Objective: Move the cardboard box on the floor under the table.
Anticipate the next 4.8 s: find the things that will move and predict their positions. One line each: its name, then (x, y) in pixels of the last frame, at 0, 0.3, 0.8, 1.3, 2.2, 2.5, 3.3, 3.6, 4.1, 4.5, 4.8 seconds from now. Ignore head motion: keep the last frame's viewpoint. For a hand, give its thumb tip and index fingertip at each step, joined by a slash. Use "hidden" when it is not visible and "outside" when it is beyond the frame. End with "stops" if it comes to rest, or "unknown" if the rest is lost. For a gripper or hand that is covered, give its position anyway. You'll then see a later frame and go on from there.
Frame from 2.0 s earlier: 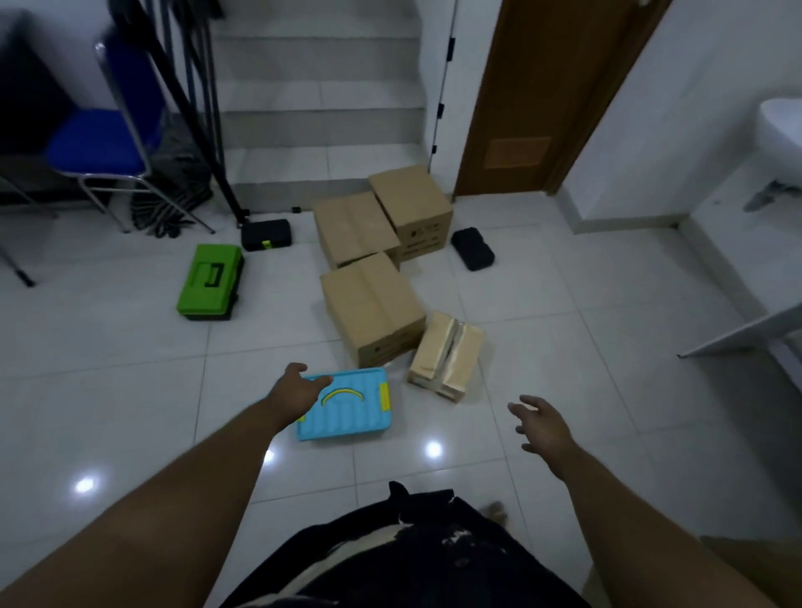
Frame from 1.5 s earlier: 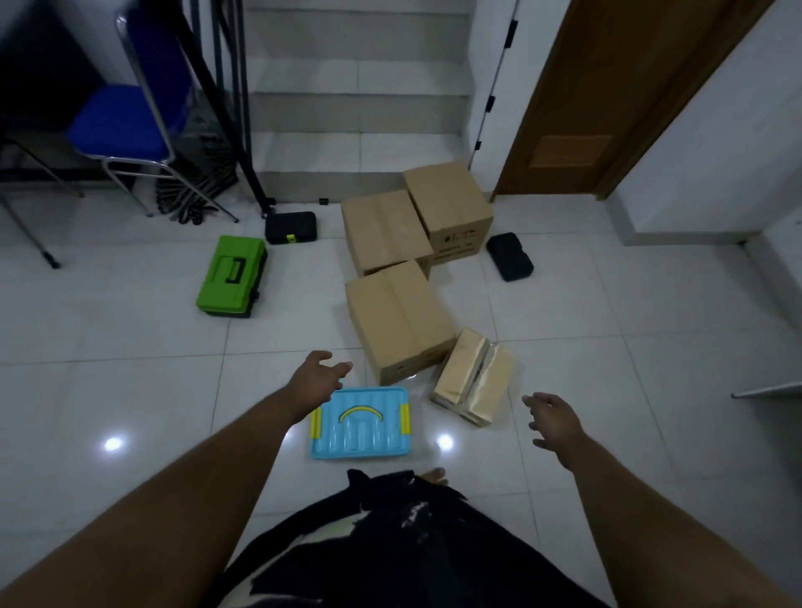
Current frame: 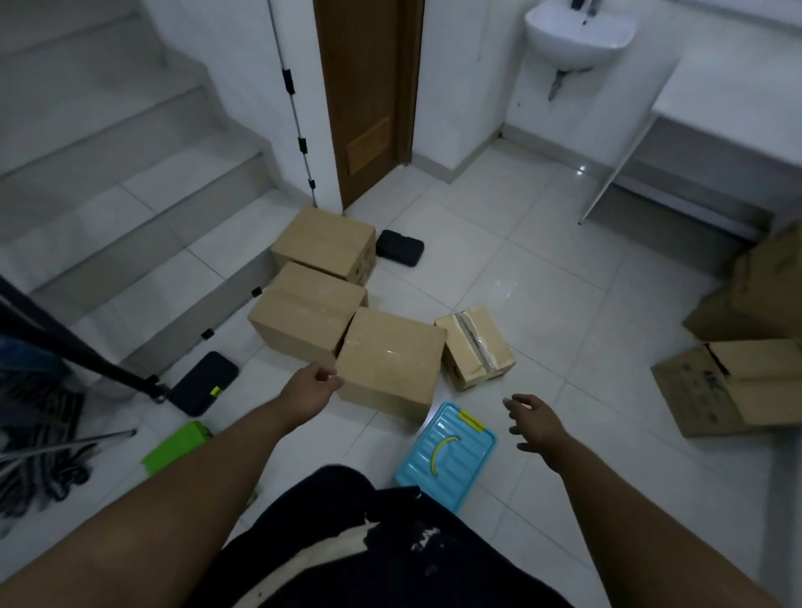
brown taped cardboard box: (390, 360) (390, 360) (390, 360) (390, 360) (394, 361) (394, 362) (387, 325) (390, 280) (427, 274) (539, 402) (680, 564)
left hand: (341, 377)/(335, 374) (327, 367)/(324, 368) (320, 293)/(319, 297) (326, 311)/(321, 314) (365, 338)/(354, 344) (368, 336)/(360, 342) (351, 282)/(340, 288) (347, 228)/(341, 237) (379, 200)/(382, 205) (503, 314)/(483, 306) (652, 466)/(596, 423)
right hand: (506, 400)/(511, 399) (500, 406)/(507, 408) (442, 368)/(453, 375) (421, 340)/(434, 343) (420, 351)/(432, 360) (420, 351)/(432, 360) (418, 316)/(436, 326) (421, 278)/(443, 287) (461, 294)/(485, 301) (613, 485)/(642, 490) outside

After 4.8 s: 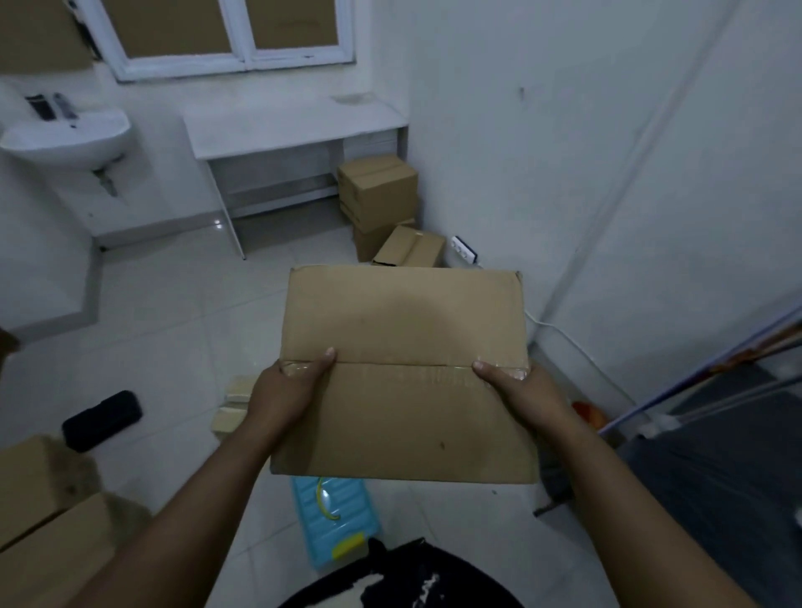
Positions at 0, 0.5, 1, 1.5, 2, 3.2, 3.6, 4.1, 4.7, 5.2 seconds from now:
brown taped cardboard box: (405, 370) (461, 329) (454, 254) (435, 217) (432, 181) (408, 174) (412, 195) (415, 210) (414, 194) (410, 202)
left hand: (332, 345)/(310, 357) (406, 292)/(375, 305) (408, 223)/(387, 244) (398, 190)/(381, 213) (404, 154)/(389, 178) (382, 151)/(374, 167) (392, 169)/(379, 187) (392, 185)/(381, 200) (384, 183)/(380, 189) (374, 184)/(369, 190)
right hand: (478, 363)/(488, 355) (537, 325)/(544, 321) (509, 237)/(516, 238) (476, 192)/(483, 193) (468, 155)/(472, 154) (431, 144)/(437, 152) (433, 168)/(440, 177) (438, 190)/(442, 196) (439, 183)/(443, 184) (433, 178)/(434, 173)

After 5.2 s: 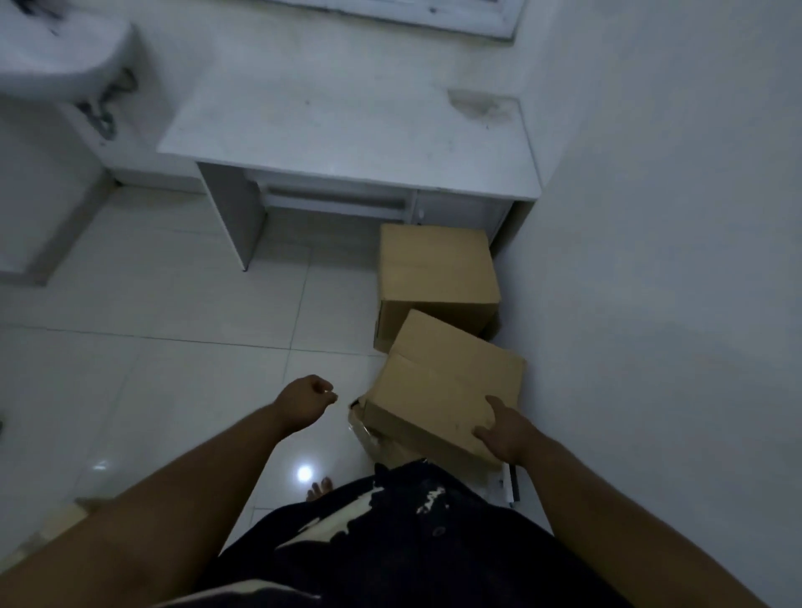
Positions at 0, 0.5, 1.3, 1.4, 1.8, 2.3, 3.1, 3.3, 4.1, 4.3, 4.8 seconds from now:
left hand: (335, 395)/(328, 390) (294, 542)/(293, 532) outside outside outside unknown
right hand: (472, 427)/(491, 395) (477, 451)/(485, 439) outside/(290, 573) outside outside outside outside outside outside outside outside

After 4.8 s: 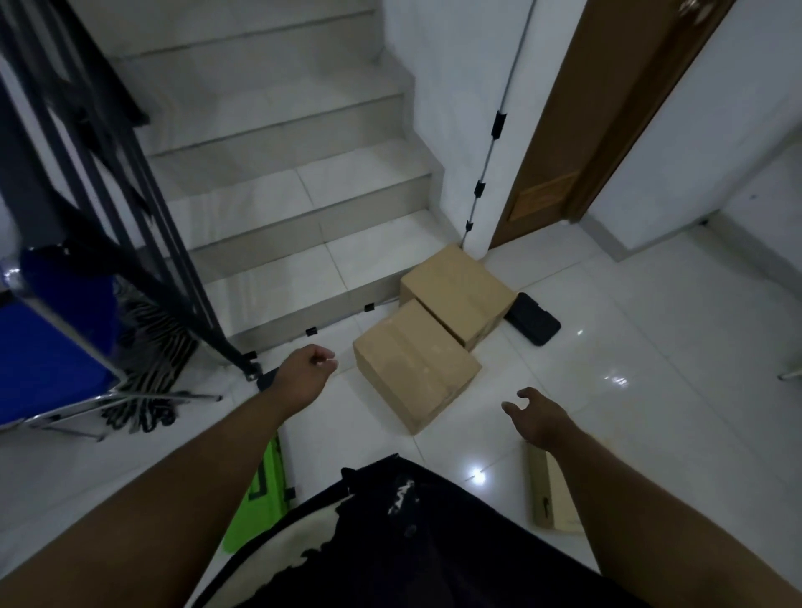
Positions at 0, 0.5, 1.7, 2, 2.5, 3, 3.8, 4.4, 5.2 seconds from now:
brown taped cardboard box: (416, 362) (416, 362) (416, 362) (415, 366) (426, 363) (528, 320) (715, 546) outside hidden
left hand: (334, 363)/(333, 362) (355, 288)/(353, 289) (394, 318)/(377, 308) (401, 322)/(388, 327) (410, 315)/(395, 322) (506, 238)/(480, 249) (747, 378)/(685, 364) outside unknown
right hand: (504, 403)/(520, 397) (495, 362)/(516, 367) (443, 374)/(468, 390) (439, 375)/(451, 385) (465, 376)/(470, 383) (577, 366)/(580, 371) outside unknown

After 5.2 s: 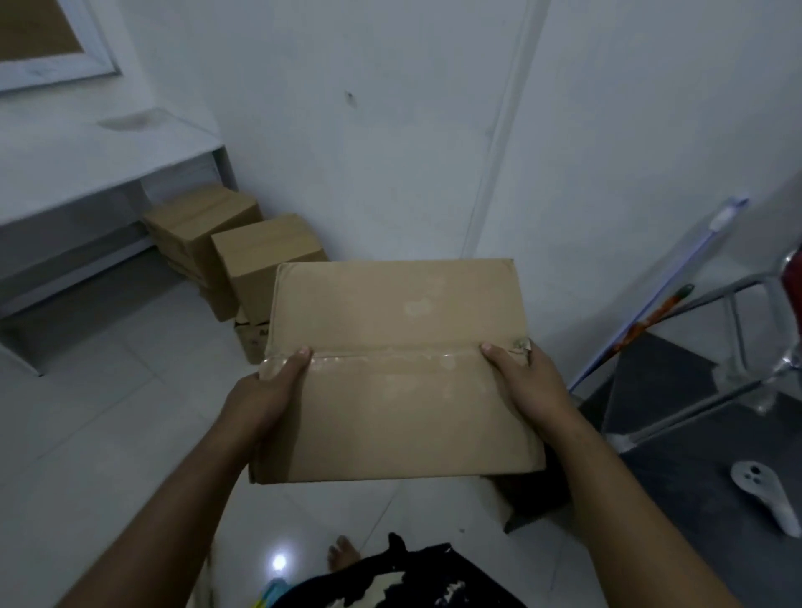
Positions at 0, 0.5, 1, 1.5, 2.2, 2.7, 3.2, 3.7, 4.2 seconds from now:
brown taped cardboard box: (400, 367) (349, 298) (331, 248) (308, 247) (337, 311) (347, 340) (345, 333) stops
left hand: (304, 342)/(278, 374) (275, 274)/(254, 317) (275, 233)/(260, 282) (251, 232)/(244, 280) (307, 312)/(303, 330) (329, 335)/(330, 357) (329, 347)/(328, 359) (313, 310)/(306, 319) (305, 341)/(300, 351)
right hand: (487, 343)/(493, 336) (409, 259)/(414, 261) (373, 201)/(374, 206) (340, 198)/(343, 206) (351, 275)/(354, 274) (358, 310)/(358, 305) (355, 306)/(357, 300) (365, 275)/(359, 268) (358, 264)/(344, 258)

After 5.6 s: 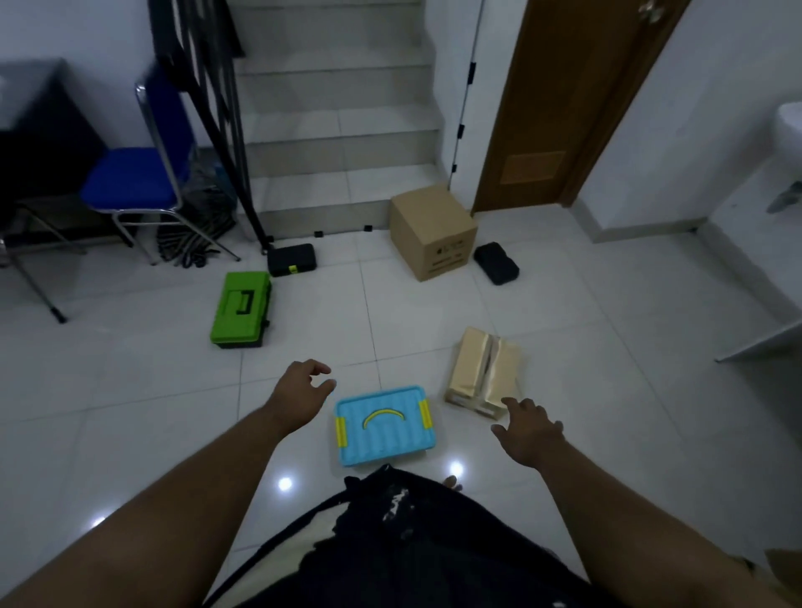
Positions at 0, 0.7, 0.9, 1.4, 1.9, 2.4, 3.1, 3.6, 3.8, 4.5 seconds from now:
left hand: (332, 383)/(328, 375) (318, 271)/(317, 266) (296, 228)/(296, 225) (293, 184)/(293, 183) (327, 143)/(326, 143) (365, 123)/(364, 124) (387, 104)/(387, 106) (399, 150)/(396, 151) (413, 174)/(409, 173) (425, 185)/(416, 193)
right hand: (494, 422)/(507, 400) (451, 293)/(464, 283) (416, 256)/(432, 249) (391, 207)/(408, 202) (428, 184)/(442, 184) (460, 160)/(472, 162) (442, 145)/(457, 150) (435, 191)/(452, 201) (443, 209)/(461, 222) (446, 214)/(451, 230)

